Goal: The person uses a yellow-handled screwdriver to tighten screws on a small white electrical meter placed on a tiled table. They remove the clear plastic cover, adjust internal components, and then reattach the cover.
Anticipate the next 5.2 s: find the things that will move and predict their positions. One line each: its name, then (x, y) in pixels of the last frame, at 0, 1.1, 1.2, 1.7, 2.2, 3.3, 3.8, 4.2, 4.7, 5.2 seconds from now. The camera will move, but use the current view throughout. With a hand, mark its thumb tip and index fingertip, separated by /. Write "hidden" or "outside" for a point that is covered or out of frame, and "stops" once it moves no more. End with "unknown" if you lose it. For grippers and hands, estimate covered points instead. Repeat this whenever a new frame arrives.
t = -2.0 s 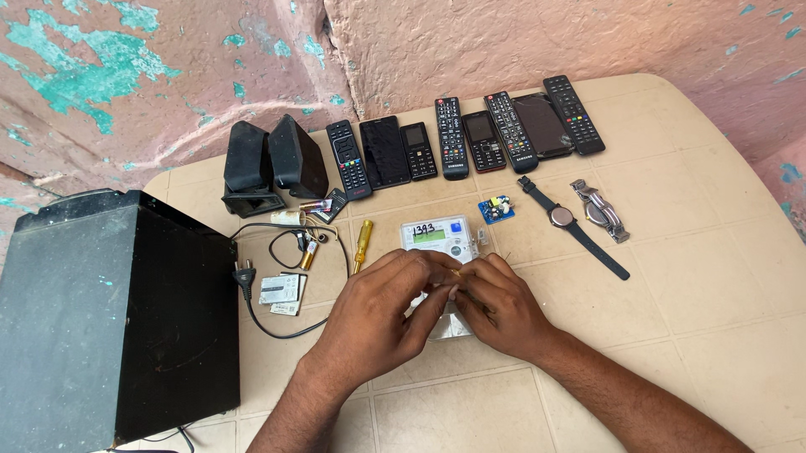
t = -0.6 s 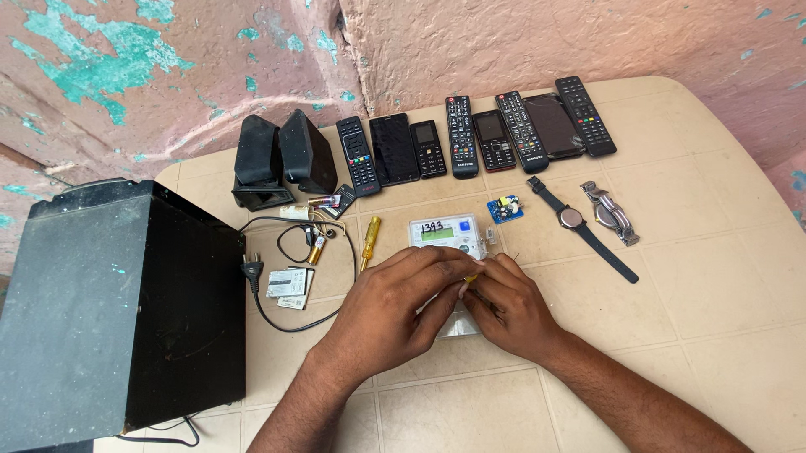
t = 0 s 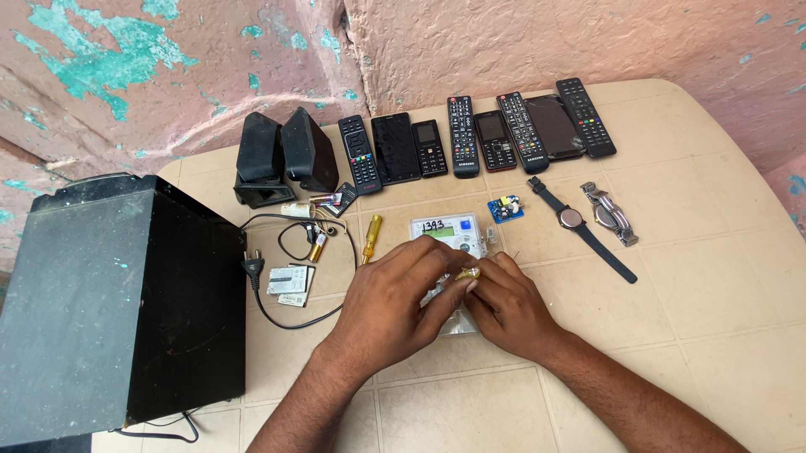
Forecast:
yellow-handled tester screwdriver: (467, 273) (464, 276) (460, 282) (453, 280) (471, 289) (462, 285) (462, 289) (461, 292) hidden hidden
left hand: (466, 287)/(462, 264) (470, 289)/(473, 263) (473, 291)/(463, 269) (468, 294)/(458, 271) (460, 297)/(470, 279) (468, 301)/(472, 271) (468, 302)/(473, 279) (481, 308)/(460, 276) (468, 306)/(475, 289) (467, 313)/(474, 296)

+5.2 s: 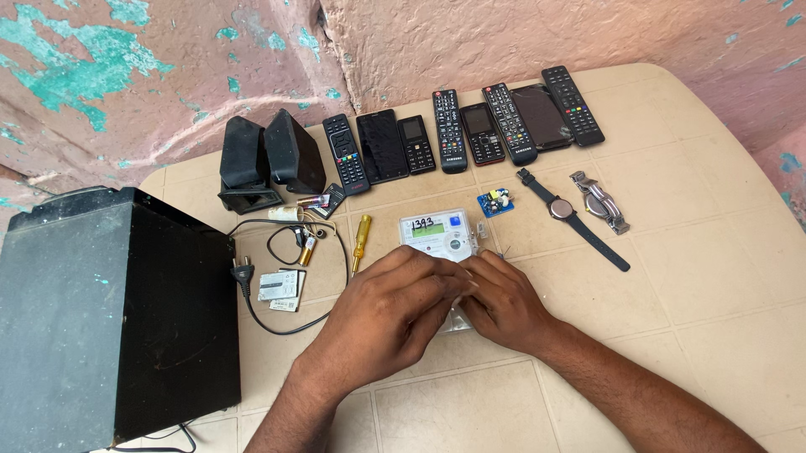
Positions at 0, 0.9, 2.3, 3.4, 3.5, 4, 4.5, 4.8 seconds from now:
white electrical meter with clear cover: (441, 259) (438, 262) (452, 258) (458, 256) (457, 258) (450, 258) (449, 258) (443, 261)
yellow-handled tester screwdriver: hidden (435, 285) (442, 274) (463, 269) (461, 274) (459, 275) (459, 279) (450, 282)
left hand: (455, 309)/(462, 290) (465, 292)/(438, 275) (456, 281)/(442, 265) (455, 288)/(467, 258) (452, 285)/(468, 264) (463, 291)/(466, 261) (467, 292)/(470, 268) (468, 291)/(444, 271)
right hand: (457, 294)/(453, 285) (454, 300)/(451, 283) (471, 279)/(467, 267) (456, 291)/(457, 279) stops

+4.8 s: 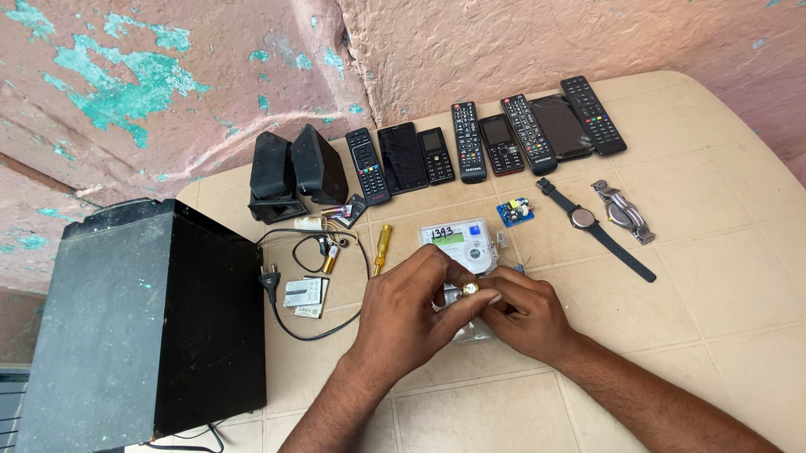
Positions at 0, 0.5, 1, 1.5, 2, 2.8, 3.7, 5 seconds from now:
white electrical meter with clear cover: (462, 269) (461, 268) (462, 268) (469, 268) (475, 272) (486, 272) (485, 271) (476, 268)
yellow-handled tester screwdriver: (469, 289) (465, 285) (465, 282) (475, 267) (445, 281) (442, 282) (460, 285) (440, 287)
left hand: (487, 299)/(463, 279) (487, 293)/(471, 279) (477, 295)/(462, 274) (465, 290)/(482, 258) (472, 283)/(465, 267) (464, 281)/(456, 270) (464, 284)/(473, 247) (462, 285)/(444, 281)
right hand: (476, 302)/(473, 288) (473, 310)/(476, 293) (478, 305)/(474, 282) (521, 275)/(514, 268) (507, 281)/(504, 276) (487, 300)/(486, 282) (486, 304)/(479, 289) (501, 300)/(490, 273)

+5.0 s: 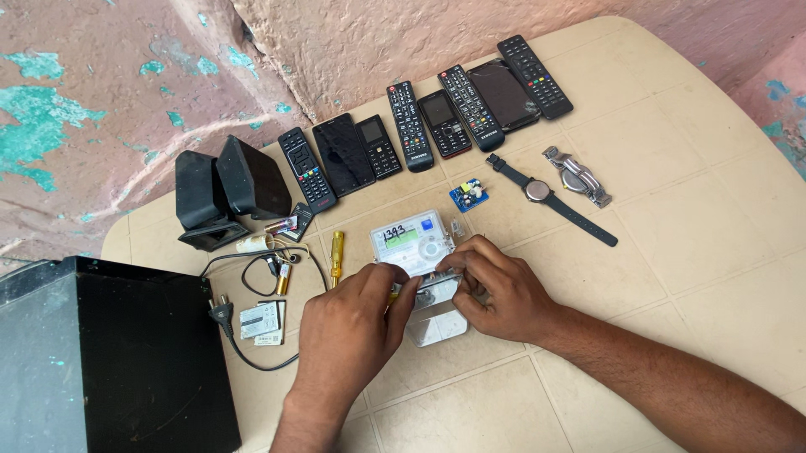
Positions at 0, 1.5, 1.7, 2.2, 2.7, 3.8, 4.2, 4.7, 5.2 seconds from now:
white electrical meter with clear cover: (421, 272) (410, 282) (408, 285) (402, 296) (382, 303) (391, 306) (404, 313) (424, 309) (461, 280)
yellow-handled tester screwdriver: (397, 289) (349, 296) stops
left hand: (412, 289)/(393, 289) (388, 312)/(369, 304) (386, 311)/(371, 303) (383, 309)/(374, 293) (386, 311)/(379, 296) (391, 307)/(379, 302) (391, 306)/(380, 310) (411, 333)/(395, 361) (472, 286)/(446, 224)
right hand: (461, 291)/(446, 266) (457, 285)/(465, 267) (455, 295)/(463, 276) (426, 336)/(414, 297) (408, 360)/(385, 285) (412, 366)/(389, 283) (416, 367)/(389, 290) (473, 298)/(486, 237) (489, 259)/(486, 248)

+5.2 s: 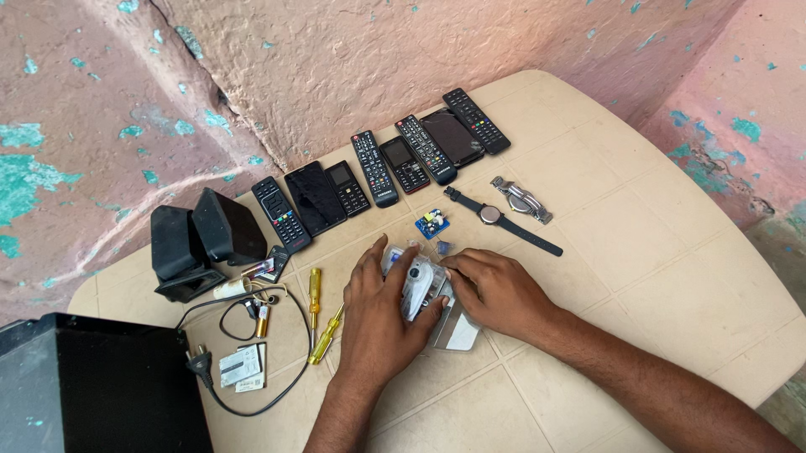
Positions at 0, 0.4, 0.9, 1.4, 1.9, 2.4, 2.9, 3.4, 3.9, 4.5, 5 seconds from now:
white electrical meter with clear cover: (426, 294) (426, 292) (419, 290) (423, 290) (426, 291) (426, 288) (426, 287) (423, 288) (416, 292) (412, 295) (411, 288)
left hand: (439, 304)/(410, 250) (436, 290)/(431, 255) (432, 288)/(428, 256) (433, 289)/(427, 259) (433, 289)/(428, 254) (436, 283)/(431, 255) (435, 281)/(428, 254) (431, 281)/(424, 252) (384, 277)/(378, 250) (400, 323)/(388, 271) (403, 319)/(388, 266)
right hand: (452, 278)/(449, 269) (453, 280)/(455, 269) (445, 281)/(453, 271) (444, 285)/(451, 267) (447, 276)/(449, 267) (449, 270)/(452, 269) (446, 268)/(450, 264) (450, 270)/(450, 262) (444, 303)/(444, 270) (430, 351)/(431, 325) (424, 340)/(426, 324)

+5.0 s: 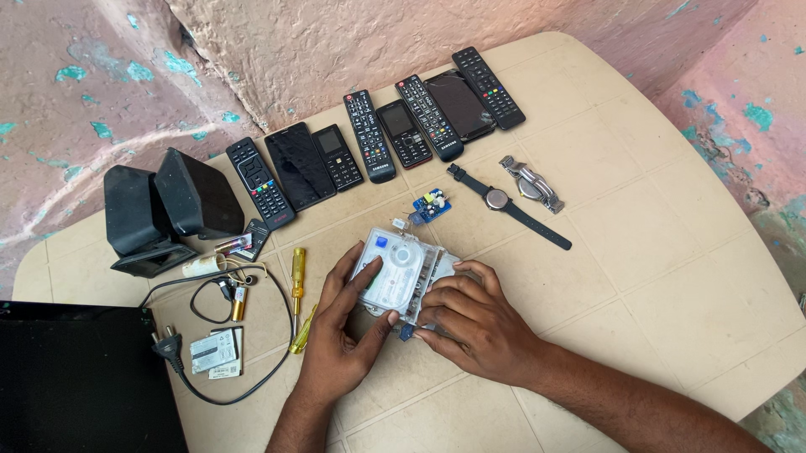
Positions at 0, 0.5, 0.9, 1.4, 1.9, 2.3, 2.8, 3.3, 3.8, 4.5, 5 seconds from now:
white electrical meter with clear cover: (408, 284) (407, 282) (406, 282) (407, 279) (422, 255) (428, 285) stops
small blue circuit board: (432, 205) (432, 205) (432, 205) (432, 205) (475, 195) stops
black strap wristwatch: (496, 199) (496, 199) (496, 199) (496, 199) (510, 196) stops
left hand: (398, 319)/(384, 260) (395, 314)/(382, 258) (394, 316)/(382, 261) (392, 297)/(346, 257) (383, 291)/(336, 241) (394, 303)/(378, 282) (389, 299)/(380, 281) (392, 296)/(380, 295) stops
right hand: (420, 342)/(423, 324) (416, 334)/(421, 318) (413, 339)/(423, 325) (447, 285)/(445, 234) (461, 268)/(472, 216) (454, 295)/(455, 268) (428, 307)/(439, 233) (427, 301)/(438, 222) (429, 302)/(441, 222) stops

